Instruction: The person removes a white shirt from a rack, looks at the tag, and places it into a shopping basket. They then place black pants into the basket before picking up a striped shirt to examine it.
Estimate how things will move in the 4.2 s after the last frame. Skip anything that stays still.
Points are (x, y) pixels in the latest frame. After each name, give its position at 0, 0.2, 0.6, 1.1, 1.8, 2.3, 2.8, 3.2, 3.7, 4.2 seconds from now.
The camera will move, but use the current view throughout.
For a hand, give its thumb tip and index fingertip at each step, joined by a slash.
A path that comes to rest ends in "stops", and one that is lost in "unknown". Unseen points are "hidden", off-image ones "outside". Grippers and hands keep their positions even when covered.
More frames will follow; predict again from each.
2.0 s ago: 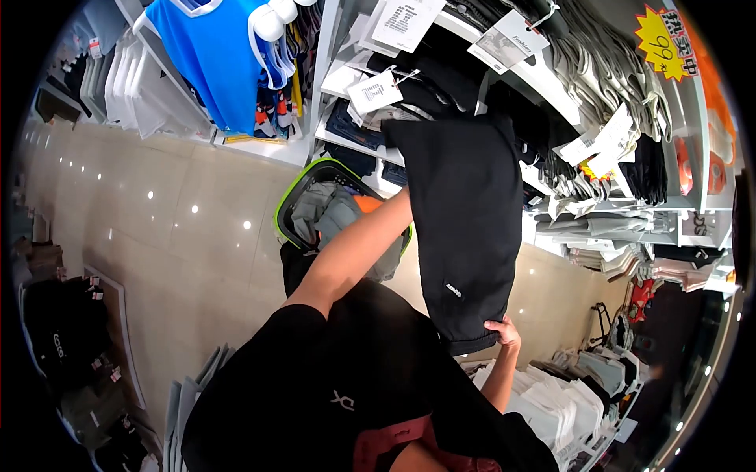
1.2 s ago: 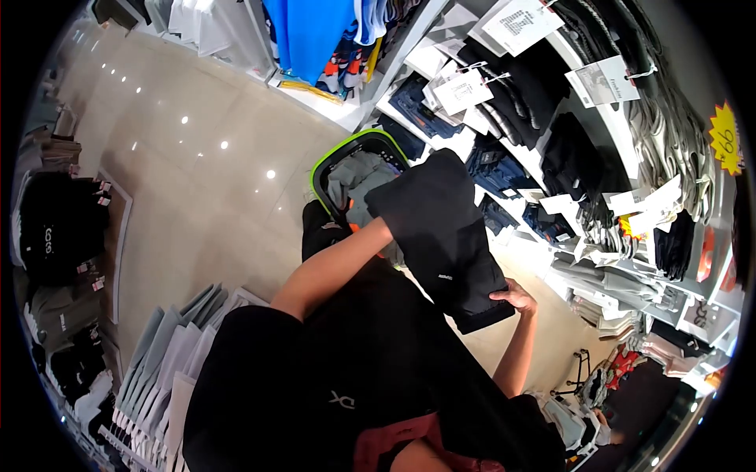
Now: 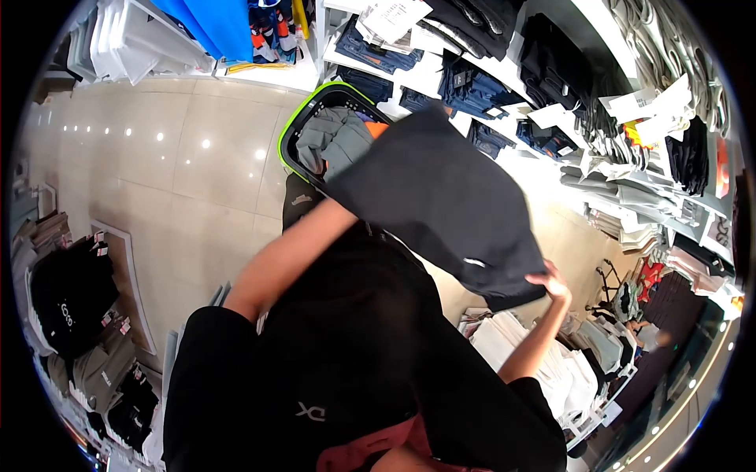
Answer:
black pants with small white logo: (439, 203) (381, 187) (369, 178) (334, 172) (311, 166) (299, 176) stops
black pants with elastic waistband: (475, 17) (475, 17) (475, 17) (475, 17) (475, 17) (475, 17) (475, 17) (475, 17) outside (494, 14)
left hand: (379, 157)/(393, 155) (322, 149)/(333, 140) (310, 141)/(327, 133) (271, 184)/(278, 181) (263, 202)/(269, 198) (259, 212)/(264, 208) (256, 213)/(261, 210) (253, 229)/(258, 224) (251, 217)/(256, 212) (264, 200)/(269, 195)
right hand: (529, 279)/(531, 259) (460, 233)/(455, 220) (474, 233)/(469, 218) (419, 200)/(417, 189) (386, 170)/(394, 154) (436, 99)/(438, 91) (469, 6)/outside (446, 2)/outside outside (545, 88)/(546, 74)

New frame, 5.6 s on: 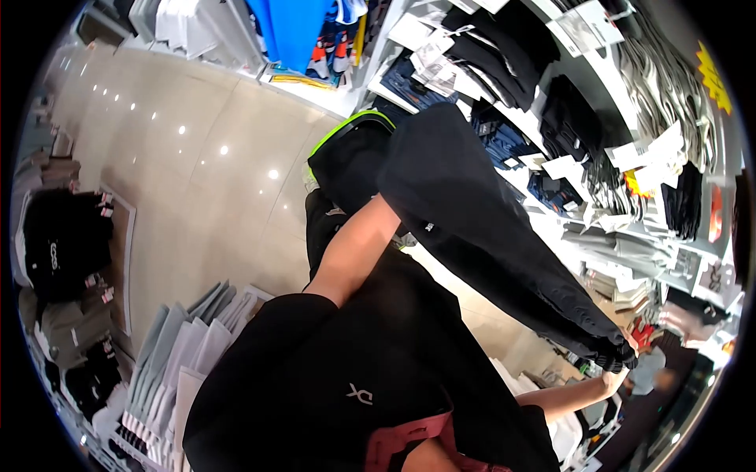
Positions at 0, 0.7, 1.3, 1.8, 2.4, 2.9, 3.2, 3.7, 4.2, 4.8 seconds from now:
black pants with elastic waistband: (478, 224) (394, 199) (370, 169) (365, 169) (335, 138) stops
black shorts with small white logo: (502, 50) (502, 50) (502, 50) (502, 50) (502, 50) (521, 60) (473, 158) (399, 153) (383, 174) (360, 168)
left hand: (422, 146)/(444, 145) (347, 182)/(344, 181) (363, 213)/(364, 206) (296, 218)/(297, 216) (289, 227)/(290, 222) (323, 171)/(325, 171) (469, 134)/(480, 143) (355, 163)/(360, 165) (243, 279)/(245, 281) (213, 226)/(218, 223)
right hand: (610, 351)/(610, 337) (538, 253)/(529, 235) (423, 169)/(413, 159) (426, 207)/(428, 202) (505, 59)/(522, 46) (563, 89)/(571, 82) (528, 218)/(535, 185) (484, 216)/(474, 195) (399, 225)/(399, 220) (336, 219)/(337, 218)

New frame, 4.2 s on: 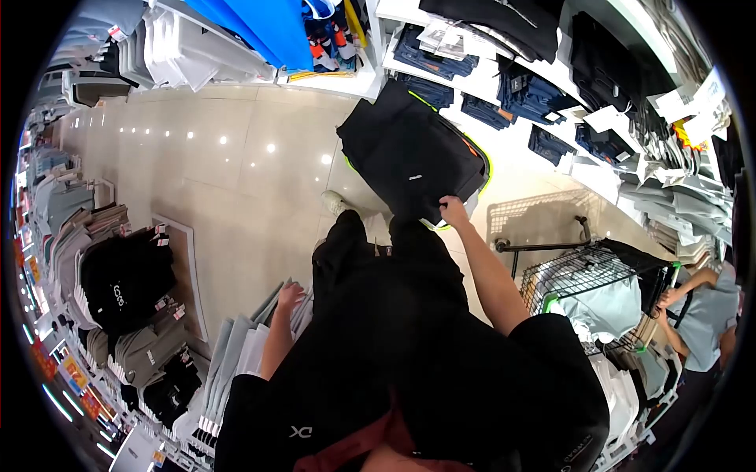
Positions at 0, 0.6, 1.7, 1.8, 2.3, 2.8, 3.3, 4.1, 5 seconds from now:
black shorts with small white logo: (416, 156) (391, 155) (415, 157) (416, 158) (419, 156) (419, 157) (417, 165) (416, 149) (410, 146)
left hand: (297, 284)/(300, 284) (260, 241)/(264, 236) (278, 234)/(279, 232) (280, 233)/(282, 232) (288, 227)/(289, 226) (288, 231)/(289, 230) (283, 237)/(283, 238) (279, 222)/(282, 220) (277, 240)/(279, 236)
right hand: (442, 207)/(442, 201) (376, 211)/(378, 209) (463, 193)/(465, 193) (469, 195)/(470, 195) (475, 188)/(471, 186) (478, 183)/(476, 186) (466, 208)/(460, 217) (446, 198)/(455, 208) (441, 184)/(443, 196)

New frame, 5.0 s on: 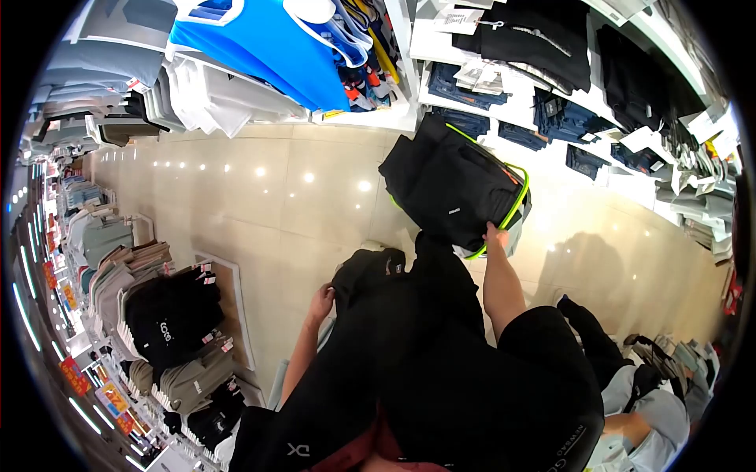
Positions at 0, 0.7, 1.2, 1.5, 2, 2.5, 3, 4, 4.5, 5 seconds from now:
black shorts with small white logo: (455, 186) (445, 182) (447, 182) (442, 180) (429, 185) (402, 180) (377, 171) (354, 145) (332, 144) (313, 146)
black and green shopping basket: (464, 191) (450, 187) (452, 188) (447, 185) (436, 193) (411, 191) (382, 187) (354, 160) (330, 164) (310, 165)
left hand: (332, 290)/(333, 285) (329, 293)/(330, 287) (337, 325)/(339, 321) (338, 331)/(338, 328) (348, 341)/(346, 335) (316, 336)/(320, 332) (300, 329)/(302, 325) (215, 254)/(219, 251) (206, 263)/(211, 261) (199, 274)/(202, 271)
right hand: (488, 222)/(490, 234) (465, 206)/(467, 209) (422, 193)/(432, 191) (415, 189)/(428, 191) (451, 212)/(450, 213) (428, 217)/(424, 218) (389, 203)/(396, 201) (353, 201)/(362, 192) (323, 192)/(334, 188) (297, 183)/(307, 183)

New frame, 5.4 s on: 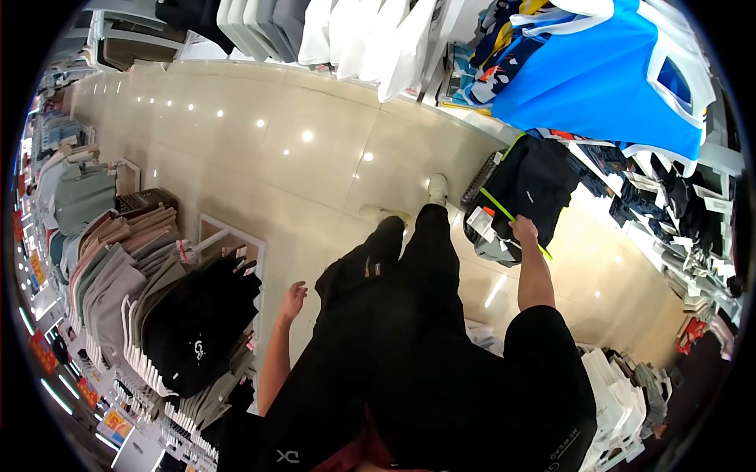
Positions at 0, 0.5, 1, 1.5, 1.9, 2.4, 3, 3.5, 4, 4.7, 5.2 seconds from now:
black shorts with small white logo: (532, 189) (536, 188) (545, 188) (551, 187) (551, 190) (547, 193) (544, 205) (549, 222) (546, 229) (553, 235) (576, 251)
black and green shopping basket: (517, 203) (524, 203) (535, 201) (544, 200) (543, 202) (536, 205) (535, 216) (542, 235) (543, 243) (551, 253) (577, 263)
left hand: (304, 288)/(304, 283) (348, 269)/(347, 264) (361, 269)/(360, 264) (376, 256)/(374, 251) (383, 245)/(380, 237) (358, 272)/(356, 264) (360, 293)/(359, 285) (445, 290)/(441, 281) (511, 281)/(523, 257) (536, 274)/(534, 270) (568, 280)/(570, 279)
right hand: (511, 222)/(518, 222) (513, 226)/(520, 226) (530, 228)/(538, 229) (532, 230)/(539, 230) (528, 239)/(535, 238) (518, 236)/(526, 235) (513, 251)/(516, 246) (517, 273)/(517, 268) (528, 280)/(527, 278) (540, 328)/(548, 321) (507, 359)/(505, 357)

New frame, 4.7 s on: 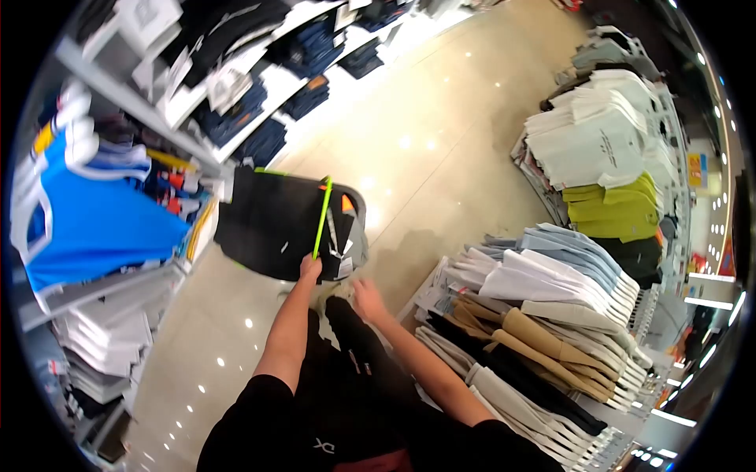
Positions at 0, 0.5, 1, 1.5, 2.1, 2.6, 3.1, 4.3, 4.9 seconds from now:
black shorts with small white logo: (278, 227) (292, 206) (284, 187) (290, 167) (307, 151) (337, 119) (344, 112) (401, 72) (417, 48)
black and green shopping basket: (301, 229) (314, 200) (309, 173) (324, 164) (334, 144) (358, 114) (372, 108) (411, 66) (424, 42)
left hand: (318, 257)/(317, 254) (334, 217)/(338, 211) (313, 161)/(318, 167) (340, 169)/(339, 173) (340, 139)/(338, 150) (370, 114)/(365, 121) (384, 114)/(379, 122) (424, 64)/(417, 71) (428, 37)/(426, 42)
right hand: (359, 296)/(353, 282) (416, 320)/(417, 317) (424, 270)/(422, 269) (448, 265)/(445, 267) (505, 200)/(502, 202) (520, 138)/(517, 142) (525, 144)/(523, 147) (528, 65)/(525, 67) (527, 57)/(525, 60)

